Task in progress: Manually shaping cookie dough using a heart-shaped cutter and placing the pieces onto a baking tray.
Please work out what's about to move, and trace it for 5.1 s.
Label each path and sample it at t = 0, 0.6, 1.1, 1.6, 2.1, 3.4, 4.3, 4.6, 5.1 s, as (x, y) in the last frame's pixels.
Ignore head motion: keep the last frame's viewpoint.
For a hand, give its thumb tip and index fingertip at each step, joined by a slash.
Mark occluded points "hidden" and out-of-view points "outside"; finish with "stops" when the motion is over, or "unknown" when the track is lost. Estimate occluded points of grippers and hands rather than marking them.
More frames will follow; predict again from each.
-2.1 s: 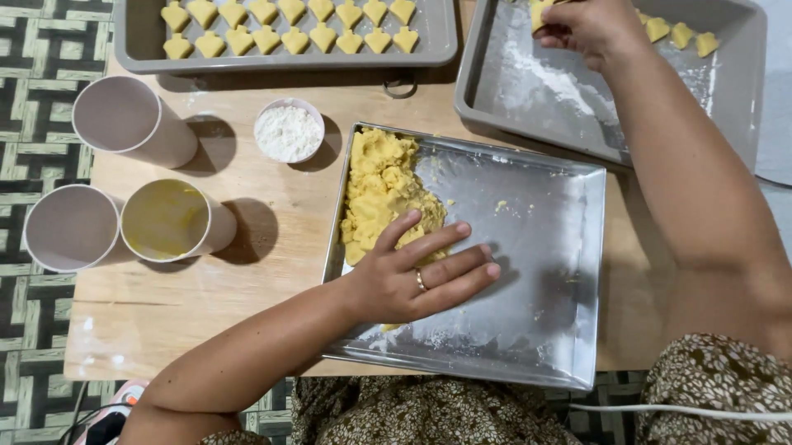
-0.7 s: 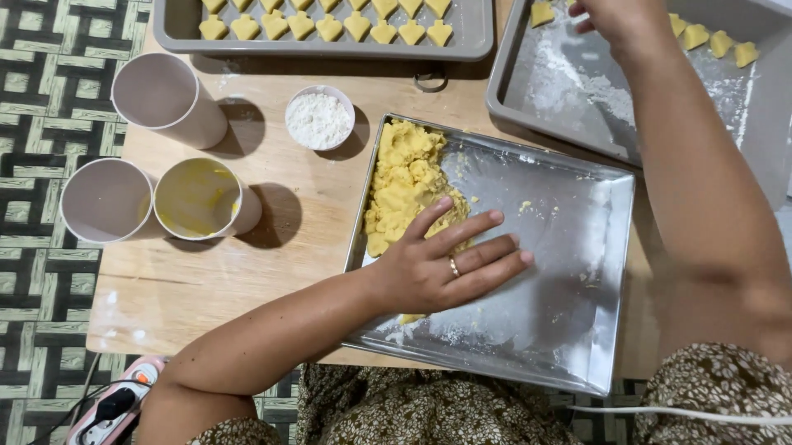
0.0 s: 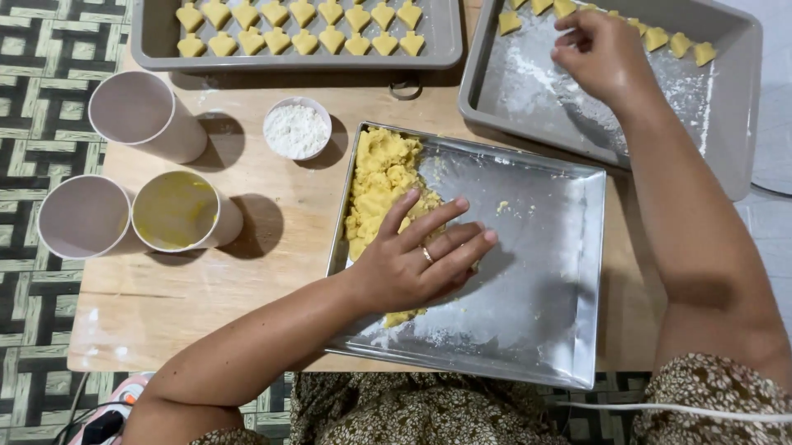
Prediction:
left hand: (477, 263)/(492, 239) (485, 265)/(492, 238) (482, 262)/(492, 236) (481, 260)/(493, 235) (486, 277)/(498, 232) (373, 182)/(377, 140) stops
right hand: (554, 54)/(555, 31) (517, 38)/(512, 3) (516, 27)/(510, 0) (509, 127)/(502, 86) (467, 276)/(479, 201) (445, 231)/(412, 202) (461, 193)/(440, 172) (445, 226)/(422, 184) (440, 222)/(444, 204)

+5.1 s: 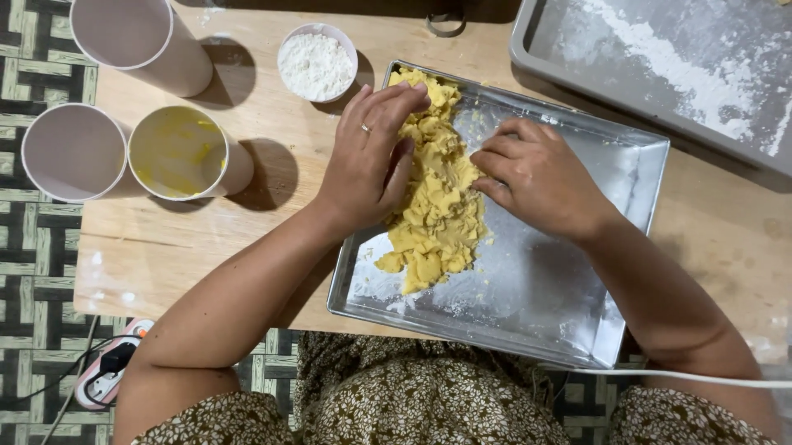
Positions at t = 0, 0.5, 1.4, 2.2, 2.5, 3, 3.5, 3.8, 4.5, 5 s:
small lump of yellow dough: hidden (499, 135) (492, 147) hidden hidden (483, 158) (614, 128) (566, 164) (568, 161) (552, 157)
left hand: (404, 139)/(422, 86) (408, 140)/(421, 91) (407, 134)/(416, 76) (411, 134)/(417, 77) (410, 135)/(416, 77) (409, 136)/(417, 79) (404, 126)/(407, 72) stops
right hand: (471, 184)/(477, 164) (517, 136)/(502, 117) (502, 148)/(509, 136) (488, 183)/(463, 152) (477, 191)/(457, 170) (488, 178)/(485, 169) (622, 113)/(611, 116) (572, 155)/(564, 138) (576, 179)/(583, 138) (544, 168)/(541, 147)

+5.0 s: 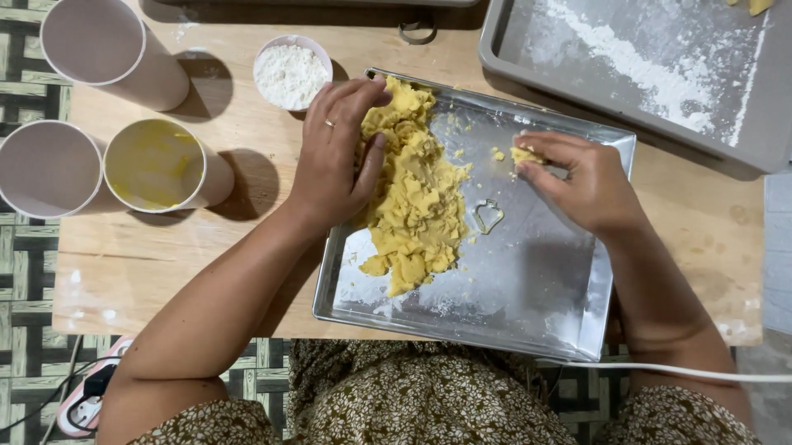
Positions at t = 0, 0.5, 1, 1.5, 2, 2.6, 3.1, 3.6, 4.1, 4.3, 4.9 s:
small lump of yellow dough: (526, 156) (529, 162) (520, 164) (520, 164) (522, 163) (509, 165) (525, 164) (508, 164) (515, 172) (518, 169) (573, 153)
right hand: (519, 167)/(515, 147) (542, 180)/(519, 151) (555, 187)/(542, 146) (571, 181)/(538, 164) (564, 190)/(525, 165) (510, 180)/(506, 165) (543, 190)/(531, 149) (507, 181)/(504, 160) (526, 189)/(513, 163) (516, 191)/(526, 141) (565, 165)/(553, 137)

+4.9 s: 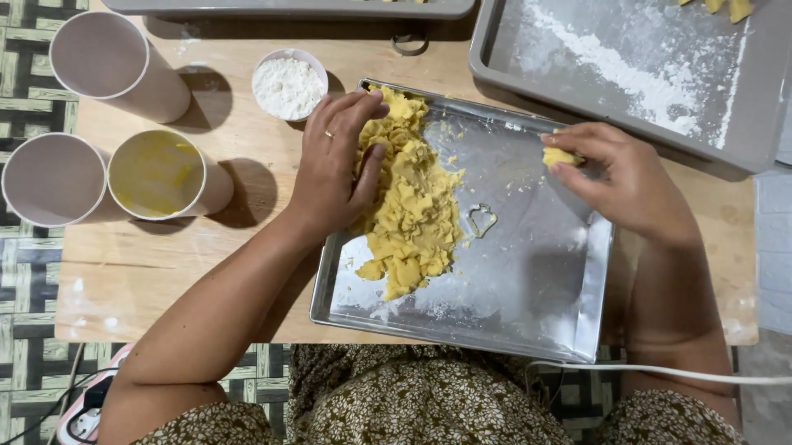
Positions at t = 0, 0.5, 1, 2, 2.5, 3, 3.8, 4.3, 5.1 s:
small lump of yellow dough: (559, 157) (535, 182) (513, 168) (514, 175) (507, 175) (513, 175) stops
right hand: (552, 169)/(540, 142) (538, 198)/(540, 154) (508, 190)/(505, 156) (523, 185)/(497, 159) (510, 187)/(505, 164) (513, 190)/(507, 165) (534, 179)/(528, 161) (529, 177)/(527, 171) (513, 206)/(517, 159)

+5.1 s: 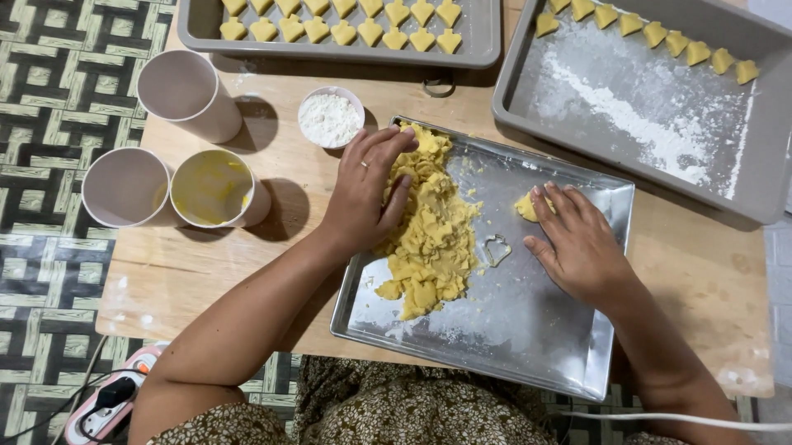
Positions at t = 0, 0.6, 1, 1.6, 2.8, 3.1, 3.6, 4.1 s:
right hand: (527, 240)/(533, 196) (530, 237)/(530, 190) (528, 239)/(529, 195) (530, 237)/(538, 187) (514, 249)/(524, 198) (522, 244)/(532, 190) (515, 248)/(524, 193) (513, 250)/(524, 195)

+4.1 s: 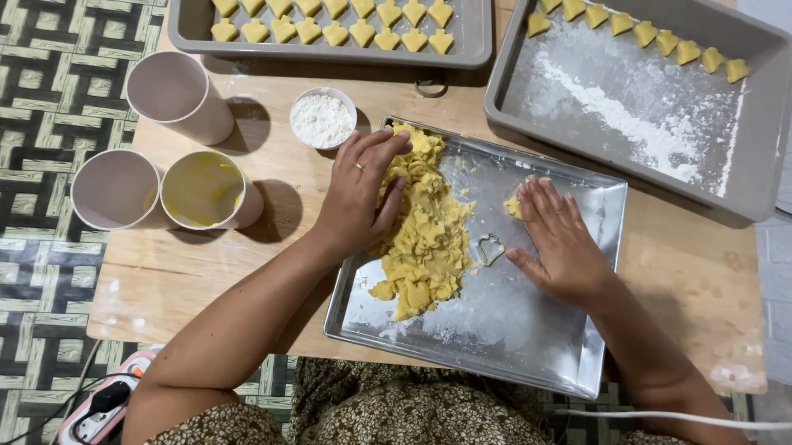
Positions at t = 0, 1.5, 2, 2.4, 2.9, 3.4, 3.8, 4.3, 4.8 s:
right hand: (506, 250)/(516, 195) (506, 251)/(525, 189) (512, 247)/(532, 187) (512, 244)/(531, 187) (512, 244)/(532, 188) (511, 247)/(534, 189) (515, 244)/(539, 187) (519, 254)/(538, 183) (504, 275)/(520, 206)

